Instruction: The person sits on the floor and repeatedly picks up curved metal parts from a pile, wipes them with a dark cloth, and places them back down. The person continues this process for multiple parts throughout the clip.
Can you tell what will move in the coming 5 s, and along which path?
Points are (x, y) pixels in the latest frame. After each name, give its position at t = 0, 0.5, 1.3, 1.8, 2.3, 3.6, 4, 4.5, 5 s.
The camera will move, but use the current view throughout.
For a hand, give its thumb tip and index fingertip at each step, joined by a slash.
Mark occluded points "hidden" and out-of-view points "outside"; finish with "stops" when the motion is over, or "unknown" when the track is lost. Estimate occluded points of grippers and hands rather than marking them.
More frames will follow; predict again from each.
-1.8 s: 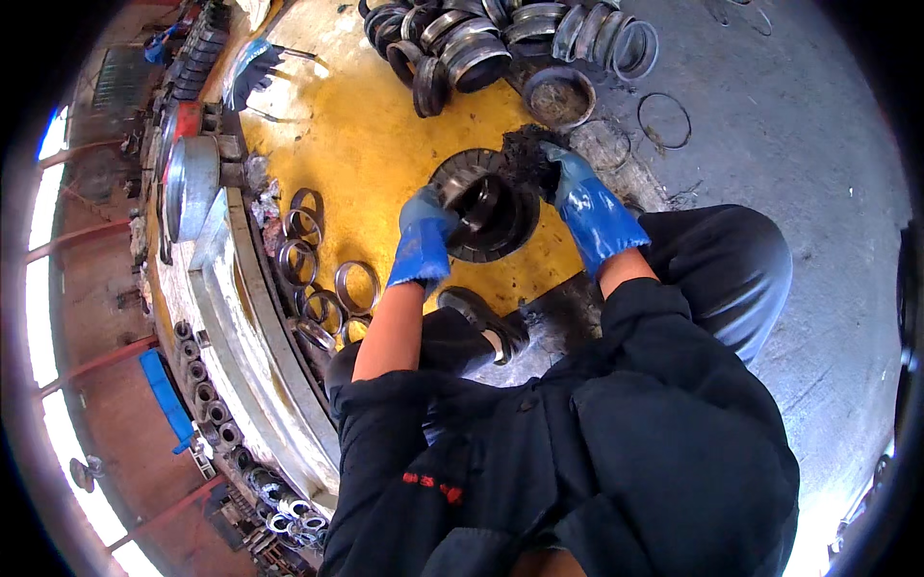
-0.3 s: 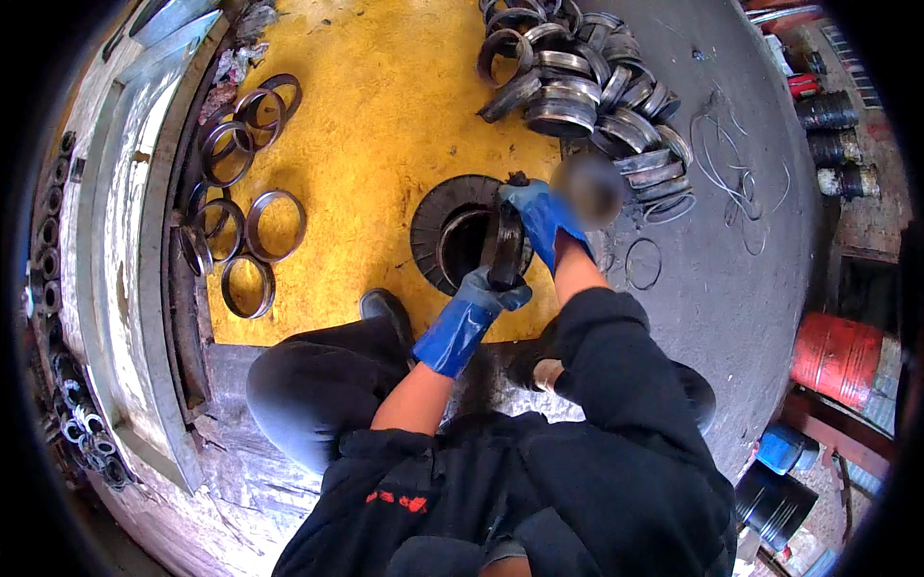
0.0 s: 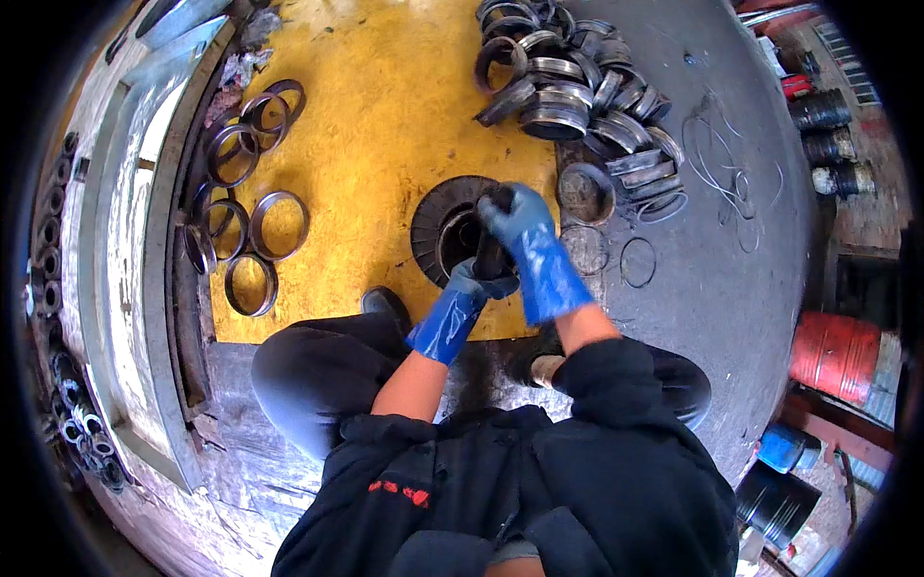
dark cloth: (498, 198) (503, 194) (499, 234) (509, 202) (508, 188) (518, 189) (512, 215) (517, 193) (509, 188)
grooved metal ring: (494, 245) (499, 249) (486, 270) (488, 253) stops
left hand: (504, 281)/(502, 262) (516, 286)/(514, 270) (503, 296)/(506, 282) (507, 296)/(504, 284) (508, 306)/(504, 292) (503, 292)/(500, 275) (499, 306)/(499, 291) (498, 286)/(498, 274) (506, 305)/(500, 292)
right hand: (482, 204)/(497, 186) (487, 206)/(489, 196) (484, 237)/(510, 211) (491, 202)/(506, 189) (490, 200)/(490, 191) (497, 196)/(506, 186) (495, 216)/(511, 200) (503, 196)/(512, 188) (491, 199)/(491, 198)

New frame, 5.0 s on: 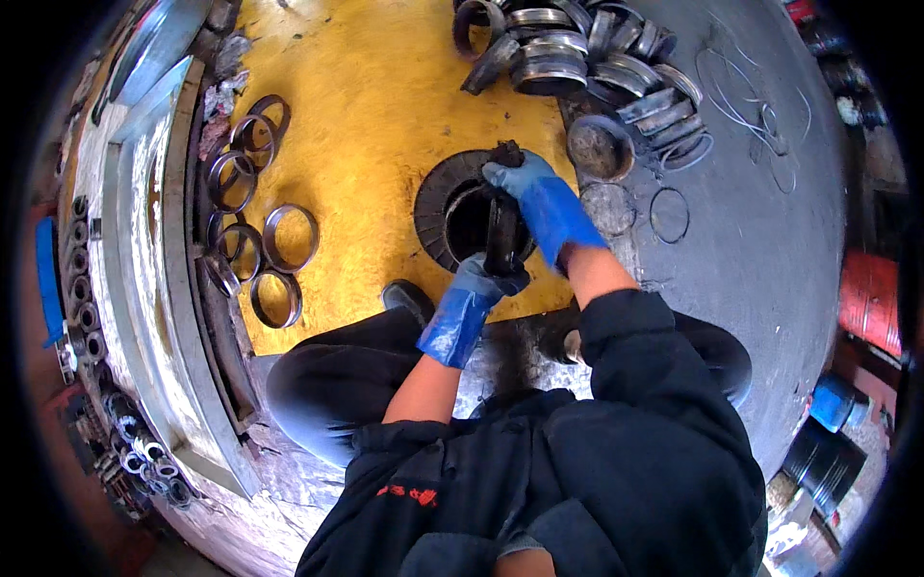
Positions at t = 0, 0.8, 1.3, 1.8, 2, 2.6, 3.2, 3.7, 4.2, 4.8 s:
dark cloth: (507, 154) (656, 219) (613, 218) (602, 236) (582, 232) (570, 250) (574, 271) (592, 255) (503, 226) (477, 158)
grooved metal ring: (502, 225) (494, 182) (243, 154) (234, 165) stops
grooved metal ring: (221, 274) (221, 274) (221, 274) (221, 274) (221, 274) (237, 288) (276, 154) (476, 185) (493, 206) (503, 218)
left hand: (524, 280)/(517, 267) (503, 223)/(499, 207) (177, 278)/(167, 269) (253, 301)/(233, 299) (249, 292)/(233, 284) (226, 285)/(229, 279) (272, 212)/(291, 196) (472, 225)/(477, 205) (507, 238)/(511, 219) (529, 263)/(519, 242)
right hand: (488, 170)/(491, 168) (648, 180)/(643, 171) (610, 188)/(602, 187) (600, 201)/(591, 221) (576, 199)/(571, 221) (564, 228)/(556, 230) (580, 246)/(564, 248) (604, 228)/(593, 216) (502, 240)/(512, 193) (475, 169)/(489, 158)

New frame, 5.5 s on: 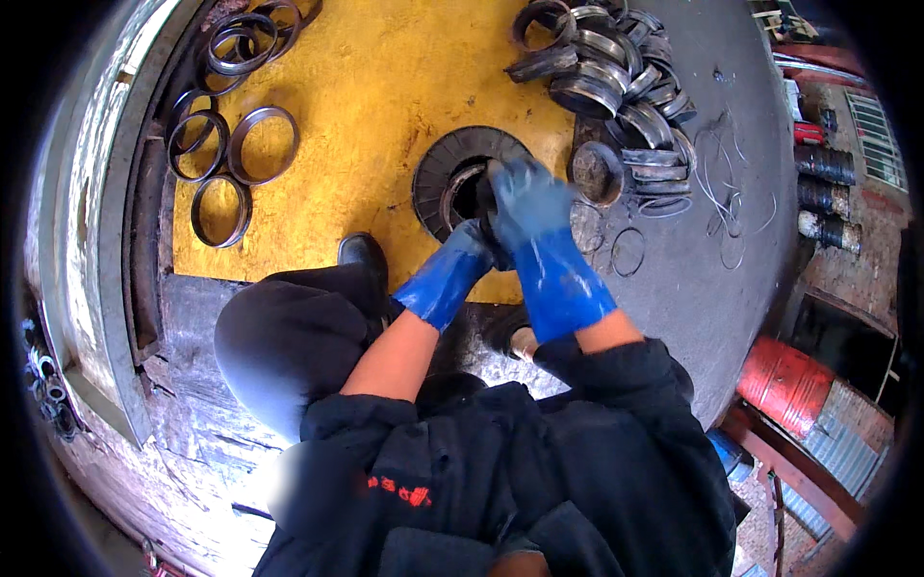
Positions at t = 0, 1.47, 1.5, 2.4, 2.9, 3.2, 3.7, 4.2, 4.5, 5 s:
dark cloth: (491, 195) (577, 201) (571, 207) (526, 254) (555, 232) (552, 234) (547, 238) (540, 243) (469, 239) (482, 228)
grooved metal ring: (495, 228) (508, 194) (495, 192) (252, 46) (220, 122) stops
grooved metal ring: (595, 173) (595, 173) (595, 173) (595, 173) (595, 173) (595, 173) (600, 164) (554, 190) (536, 197) (493, 198)
left hand: (512, 251)/(518, 241) (518, 255)/(511, 231) (515, 253)/(507, 228) (332, 71)/(336, 44) (519, 242)/(518, 214) (537, 264)/(540, 234) (540, 247)/(548, 215) (533, 172)/(522, 161) (511, 181)/(502, 171) (494, 170)/(478, 149)
right hand: (501, 205)/(502, 171) (582, 170)/(571, 168) (589, 178)/(572, 179) (550, 230)/(538, 222) (575, 210)/(566, 209) (571, 193)/(577, 189) (597, 185)/(603, 184) (544, 194)/(534, 189) (477, 204)/(473, 193) (493, 212)/(502, 192)

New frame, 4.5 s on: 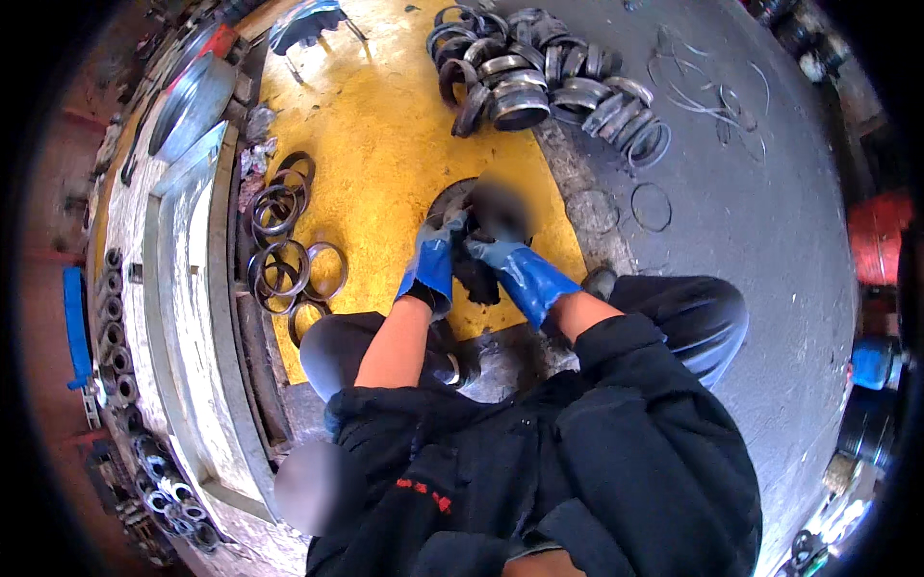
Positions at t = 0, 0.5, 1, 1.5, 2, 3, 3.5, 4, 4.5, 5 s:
dark cloth: (478, 271) (485, 259) (476, 268) (485, 226) (460, 250) (471, 235) (474, 277) (424, 218) (481, 235) (460, 247)
grooved metal ring: (494, 211) (473, 232) (473, 238) (476, 241) (477, 232) (472, 241) (475, 240) (447, 255) (465, 244) (473, 235)
left hand: (460, 211)/(461, 209) (463, 212)/(449, 205) (457, 222)/(450, 214) (445, 209)/(444, 207) (450, 205)/(451, 199) (444, 204)/(456, 208) (443, 206)/(459, 211) (413, 224)/(429, 212) (434, 223)/(443, 217) (440, 210)/(460, 212)
right hand: (465, 243)/(463, 238) (484, 242)/(486, 224) (480, 273)/(474, 251) (481, 225)/(476, 224) (446, 259)/(439, 247) (476, 211)/(461, 213) (479, 288)/(478, 263) (439, 229)/(424, 202) (503, 246)/(507, 240) (460, 234)/(452, 244)

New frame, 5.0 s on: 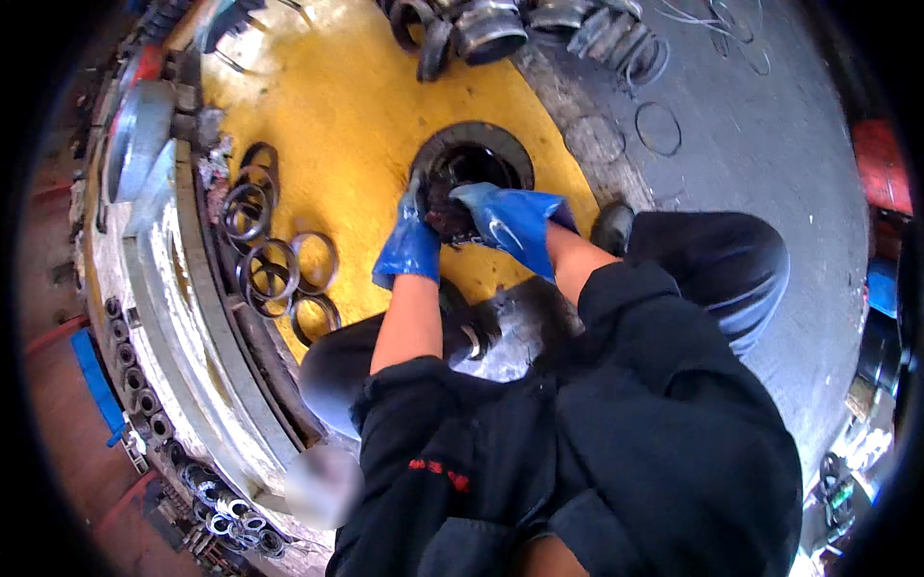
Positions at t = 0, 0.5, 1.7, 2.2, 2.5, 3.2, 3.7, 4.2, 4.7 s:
dark cloth: (449, 213) (526, 150) (465, 202) (478, 136) (464, 166) (447, 139) (454, 224) (459, 124) (449, 193)
grooved metal ring: (462, 192) (476, 197) (474, 177) (482, 186) (486, 191) (482, 183) (492, 187) (485, 193) (490, 205)
left hand: (418, 172)/(442, 168) (458, 195)/(447, 188) (489, 187)/(491, 181) (519, 212)/(514, 201) (501, 198)/(507, 192) (519, 217)/(518, 201) (480, 207)/(489, 196) (523, 233)/(514, 221) (482, 206)/(497, 188)
right hand: (447, 198)/(439, 211) (540, 138)/(520, 122) (480, 214)/(474, 171) (462, 148)/(464, 145) (455, 172)/(460, 142) (442, 153)/(453, 147) (458, 227)/(451, 191) (453, 137)/(460, 140) (453, 207)/(448, 158)

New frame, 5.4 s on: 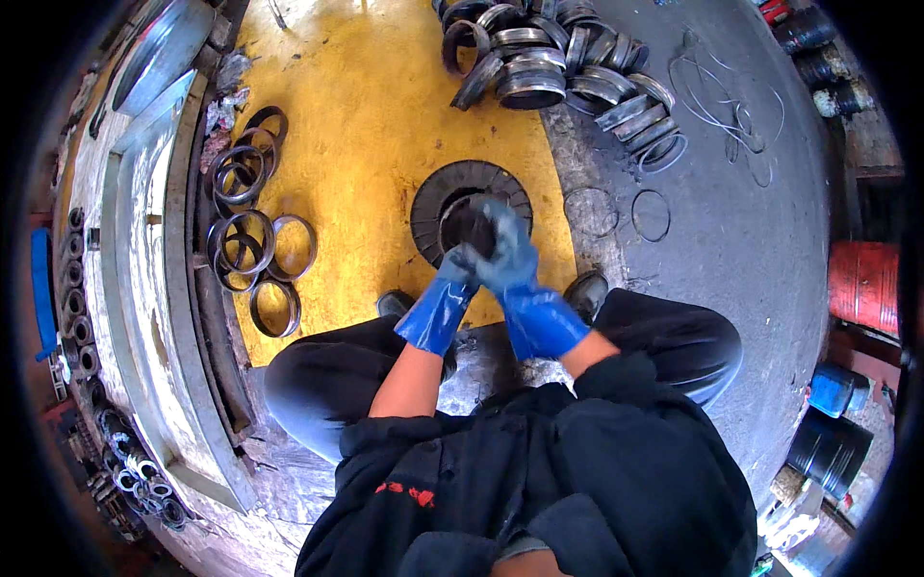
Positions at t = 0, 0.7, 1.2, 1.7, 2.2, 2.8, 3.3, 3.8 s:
dark cloth: (475, 228) (501, 160) (465, 226) (509, 156) (469, 204) (582, 204) (653, 186) (684, 167)
grooved metal ring: (482, 238) (489, 228) (475, 246) (495, 228) (472, 246) (493, 214) (253, 215) hidden
left hand: (492, 262)/(492, 246) (499, 273)/(495, 260) (489, 262)/(486, 251) (507, 269)/(502, 254) (493, 267)/(487, 257) (508, 249)/(495, 226) (266, 224)/(265, 211) (200, 217)/(210, 208)
right hand: (468, 244)/(485, 209) (490, 173)/(482, 180) (459, 240)/(470, 204) (493, 172)/(495, 167) (463, 215)/(480, 186) (566, 188)/(561, 186) (648, 170)/(640, 158) (696, 130)/(684, 134)

